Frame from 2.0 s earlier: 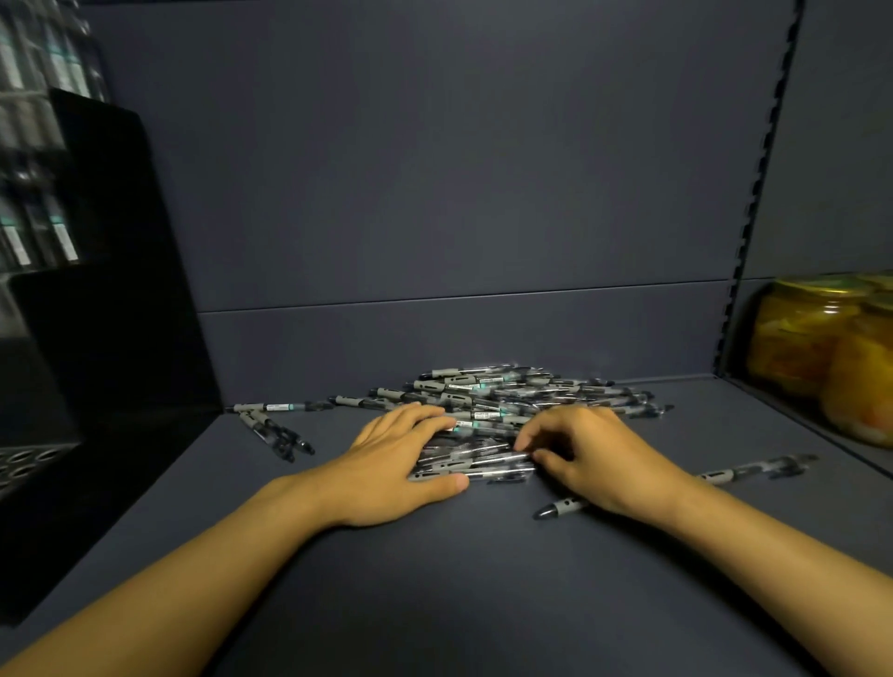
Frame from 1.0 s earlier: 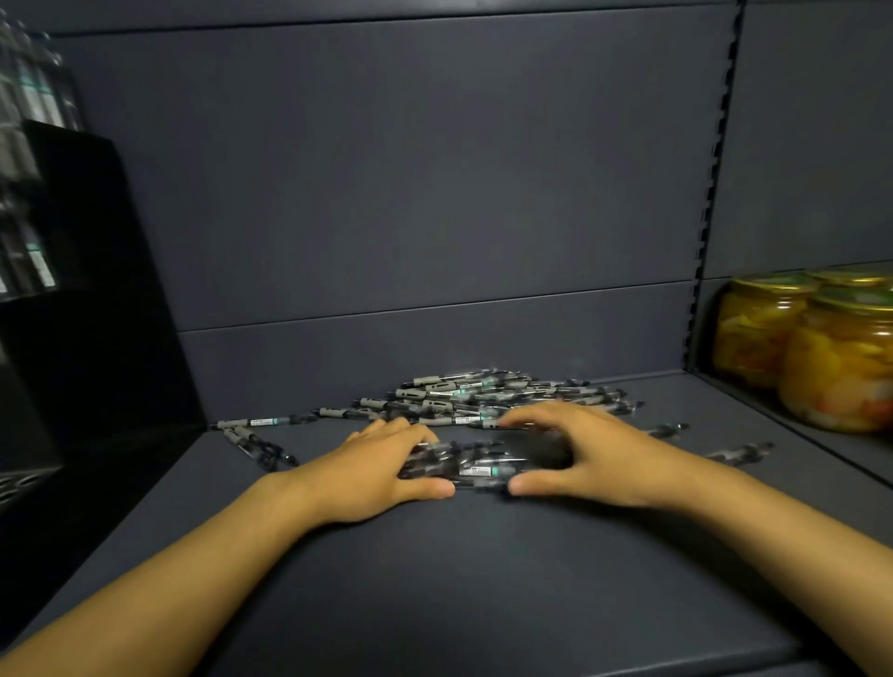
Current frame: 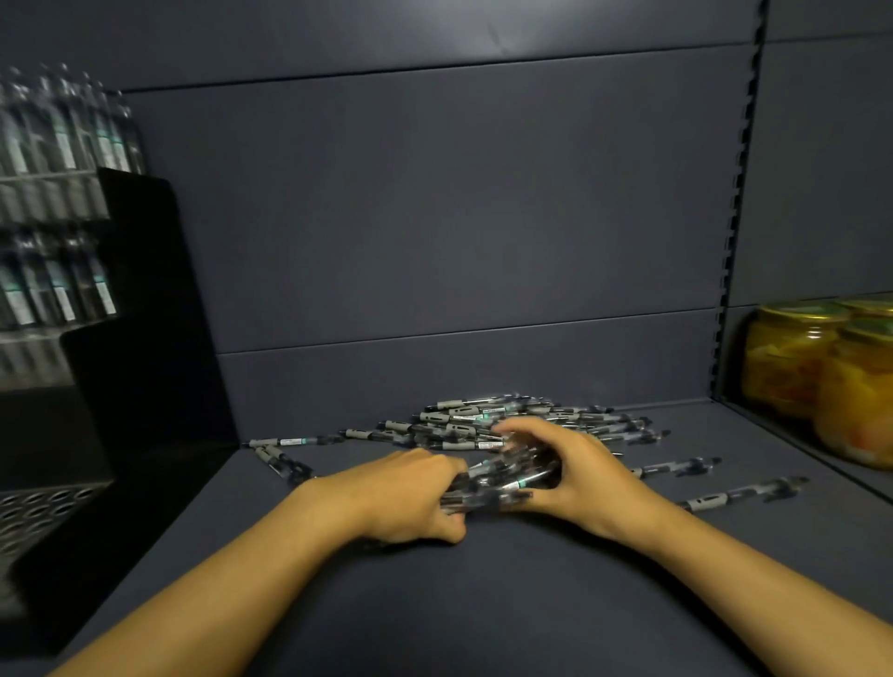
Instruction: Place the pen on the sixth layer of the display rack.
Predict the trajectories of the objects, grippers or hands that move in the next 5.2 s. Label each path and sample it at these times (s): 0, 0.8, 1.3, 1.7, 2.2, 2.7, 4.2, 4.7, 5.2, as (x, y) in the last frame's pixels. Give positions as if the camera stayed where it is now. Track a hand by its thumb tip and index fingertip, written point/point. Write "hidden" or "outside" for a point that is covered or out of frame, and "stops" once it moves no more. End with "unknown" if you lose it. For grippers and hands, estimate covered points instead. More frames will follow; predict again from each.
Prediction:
first bunch of grey gel pens: (474, 489) (461, 380) (472, 409) (485, 404) (488, 405) (488, 407) outside outside outside
grey gel pen: hidden hidden hidden hidden hidden hidden outside (71, 231) (49, 281)
left hand: (462, 521)/(457, 504) (458, 392)/(506, 391) (471, 417)/(500, 406) (510, 441)/(497, 400) (504, 440)/(501, 403) (499, 444)/(499, 398) outside outside outside
right hand: (497, 504)/(488, 422) (433, 390)/(445, 363) (436, 407)/(453, 372) (450, 404)/(470, 363) (460, 404)/(473, 362) (457, 400)/(471, 363) outside (68, 192)/(117, 175) (54, 247)/(85, 248)

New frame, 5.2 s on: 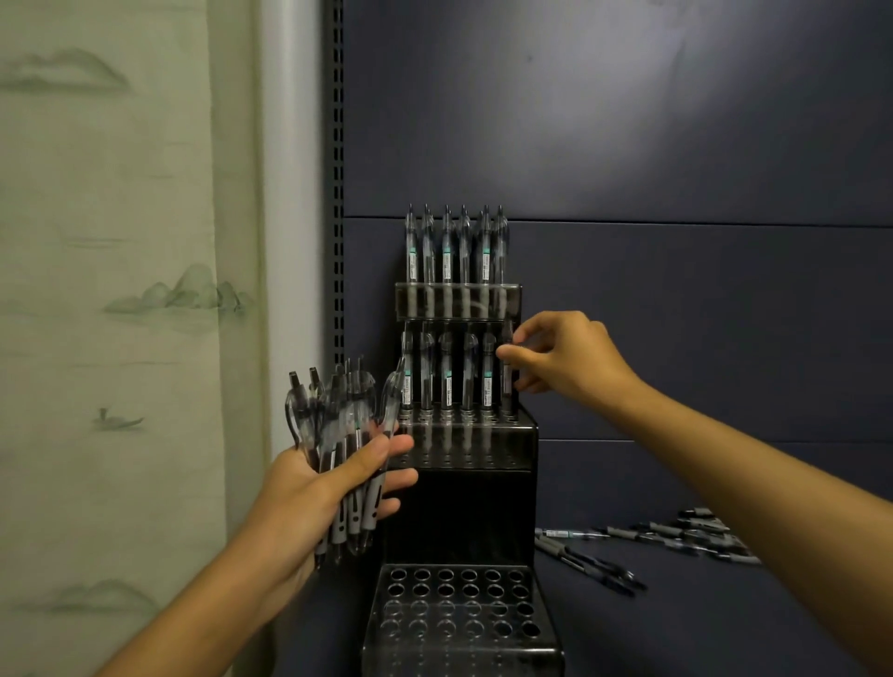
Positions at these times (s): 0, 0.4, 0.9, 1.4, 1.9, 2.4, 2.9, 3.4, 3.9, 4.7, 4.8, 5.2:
first bunch of grey gel pens: (345, 458) (348, 465) (349, 453) (312, 473) (283, 479) (298, 486) (334, 467) (351, 460) (295, 473) (315, 473) (313, 474) (324, 472)
grey gel pen: hidden hidden (391, 448) (400, 348) (412, 337) (393, 379) stops
grey gel pen: hidden hidden hidden hidden hidden hidden (362, 461) (408, 408) (451, 336) (429, 366) (426, 367) (424, 379)
left hand: (384, 445)/(393, 422) (387, 451)/(395, 425) (394, 435)/(406, 409) (355, 451)/(367, 426) (327, 462)/(339, 436) (342, 463)/(357, 441) (379, 449)/(392, 427) (401, 436)/(418, 416) (344, 449)/(362, 436) (364, 454)/(383, 439) (363, 454)/(383, 439) (373, 453)/(391, 440)
right hand: (500, 345)/(513, 346) (497, 362)/(514, 367) (389, 399)/(393, 409) (412, 303)/(413, 305) (423, 309)/(424, 311) (394, 361)/(407, 366) (375, 399)/(380, 393) (407, 362)/(411, 374) (449, 302)/(458, 291) (421, 344)/(443, 357) (417, 345)/(440, 357) (408, 365)/(436, 378)

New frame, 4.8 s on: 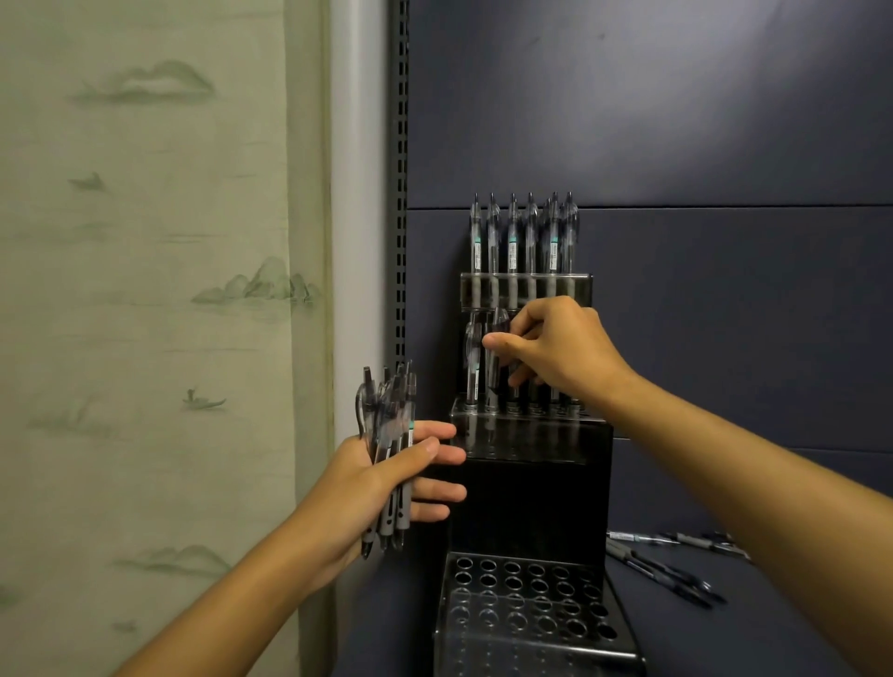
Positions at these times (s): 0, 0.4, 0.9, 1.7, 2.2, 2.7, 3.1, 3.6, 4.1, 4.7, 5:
first bunch of grey gel pens: (386, 458) (397, 457) (440, 449) (403, 466) (410, 470) (411, 472) (447, 455) (452, 450) (438, 457) (440, 465) (439, 466)
grey gel pen: (494, 357) (492, 370) (500, 368) (516, 364) stops
grey gel pen: hidden hidden (464, 446) (541, 329) (516, 352) (517, 371) stops
grey gel pen: hidden hidden hidden hidden hidden hidden (461, 448) (478, 397) (559, 329) (547, 347) (538, 358)
left hand: (434, 441)/(453, 427) (444, 441)/(461, 429) (495, 441)/(507, 423) (455, 453)/(469, 437) (463, 458)/(479, 441) (465, 458)/(481, 445) (506, 428)/(518, 422) (510, 428)/(513, 445) (475, 428)/(496, 428) (475, 439)/(495, 439) (475, 440)/(494, 439)
right hand: (485, 335)/(508, 348) (476, 355)/(503, 369) (458, 393)/(465, 401) (546, 291)/(546, 291) (507, 333)/(514, 332) (507, 353)/(531, 361) (456, 392)/(463, 373) (468, 366)/(489, 381) (566, 279)/(569, 271) (540, 308)/(548, 302) (528, 331)/(546, 328)

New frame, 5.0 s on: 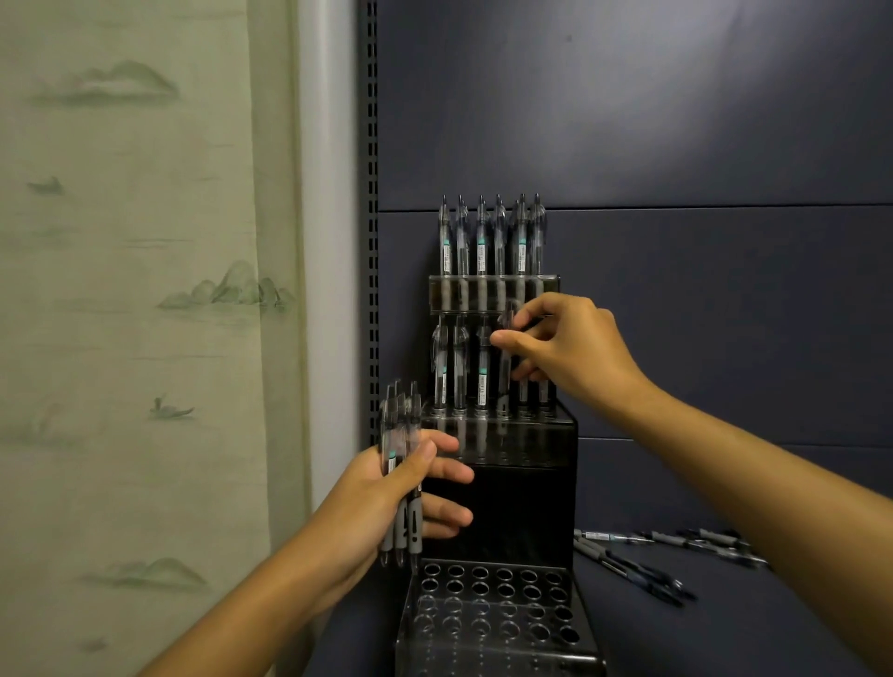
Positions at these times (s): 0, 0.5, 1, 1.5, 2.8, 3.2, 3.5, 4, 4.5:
first bunch of grey gel pens: (400, 472) (407, 467) (442, 459) (415, 469) (442, 463) (452, 475) hidden hidden hidden
grey gel pen: (505, 360) (504, 373) stops
grey gel pen: hidden hidden (464, 457) (541, 310) hidden hidden hidden (526, 382) (526, 382)
grey gel pen: hidden hidden hidden hidden (452, 464) (462, 465) (469, 409) (562, 324) (548, 366)
grey gel pen: hidden hidden hidden hidden hidden hidden (435, 474) (419, 469) (412, 470)
left hand: (435, 445)/(458, 443) (441, 439)/(467, 438) (473, 424)/(505, 422) (452, 441)/(484, 439) (480, 437)/(508, 432) (489, 432)/(524, 436) (474, 443)/(509, 452) (461, 443)/(497, 445) (452, 443)/(486, 446)
right hand: (493, 333)/(512, 330) (485, 348)/(515, 359) (453, 391)/(461, 404) (558, 259)/(552, 262) (455, 387)/(459, 372) (452, 401)/(458, 412) (466, 360)/(466, 374) (566, 271)/(562, 275) (542, 325)/(547, 324)

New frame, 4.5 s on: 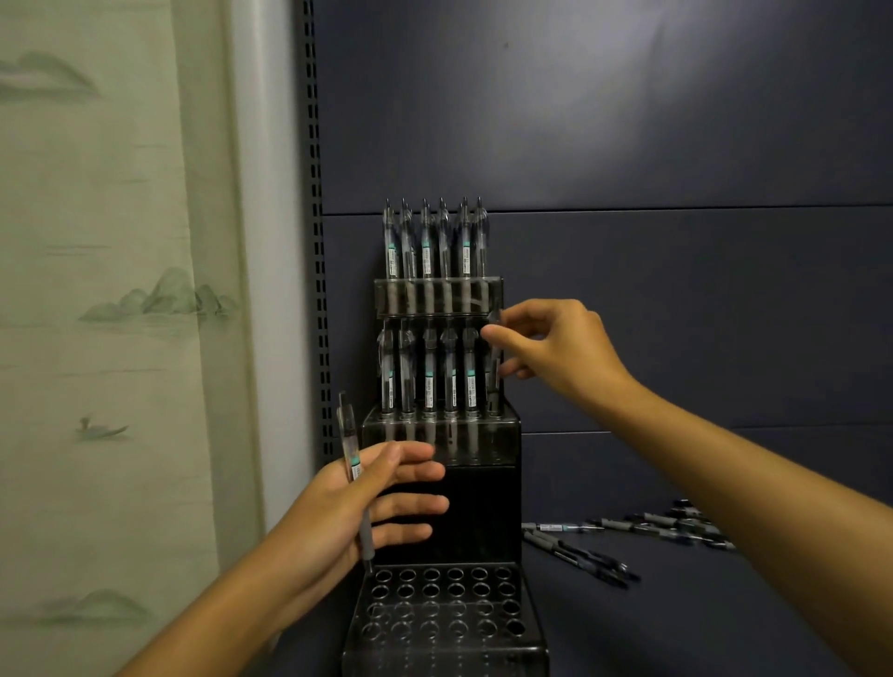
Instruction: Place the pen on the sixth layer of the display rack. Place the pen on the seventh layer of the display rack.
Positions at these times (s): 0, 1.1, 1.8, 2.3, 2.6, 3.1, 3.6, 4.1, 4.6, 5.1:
grey gel pen: (356, 477) (391, 469) (406, 318) (379, 355) (381, 375) (392, 388) hidden hidden hidden hidden
second bunch of grey gel pens: hidden hidden hidden hidden hidden hidden (815, 534) (771, 530) (791, 540) (809, 552)
left hand: (397, 448)/(433, 449) (444, 441)/(466, 417) (355, 476)/(381, 462) (353, 485)/(377, 470) (364, 486)/(392, 469) (505, 473)/(523, 451) (741, 525)/(751, 506) (771, 542)/(754, 498) (788, 553)/(755, 523) (824, 592)/(770, 526)
right hand: (484, 326)/(490, 325) (374, 430)/(392, 414) (411, 281)/(411, 277) (373, 323)/(382, 318) (370, 352)/(395, 346) (496, 392)/(496, 383) (776, 447)/(779, 445) (792, 540)/(758, 502) (809, 557)/(769, 514) (866, 587)/(804, 527)

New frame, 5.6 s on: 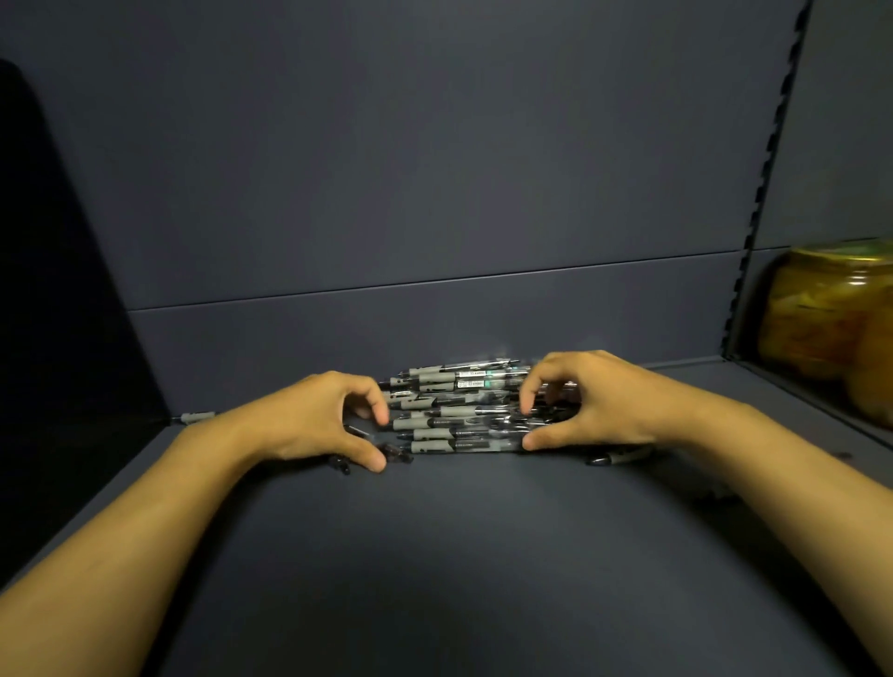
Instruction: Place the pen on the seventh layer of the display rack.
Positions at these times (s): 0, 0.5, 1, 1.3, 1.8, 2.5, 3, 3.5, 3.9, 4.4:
second bunch of grey gel pens: (467, 426) (472, 426) (488, 426) (489, 425) (492, 424) (475, 421) (402, 355) (414, 363) (433, 366) (445, 372)
grey gel pen: (370, 444) (437, 451) hidden hidden hidden hidden hidden hidden hidden hidden
left hand: (389, 468)/(391, 424) (462, 471)/(449, 447) (489, 472)/(494, 394) (494, 465)/(486, 399) (512, 457)/(477, 429) (478, 448)/(486, 408) (434, 343)/(442, 325) (435, 348)/(467, 363) (462, 386)/(470, 359) (456, 401)/(472, 355)
right hand: (518, 443)/(520, 409) (495, 446)/(508, 439) (516, 417)/(515, 403) (521, 427)/(512, 400) (529, 432)/(498, 401) (531, 394)/(511, 362) (454, 351)/(443, 299) (364, 359)/(392, 320) (384, 375)/(416, 317) (398, 381)/(438, 308)

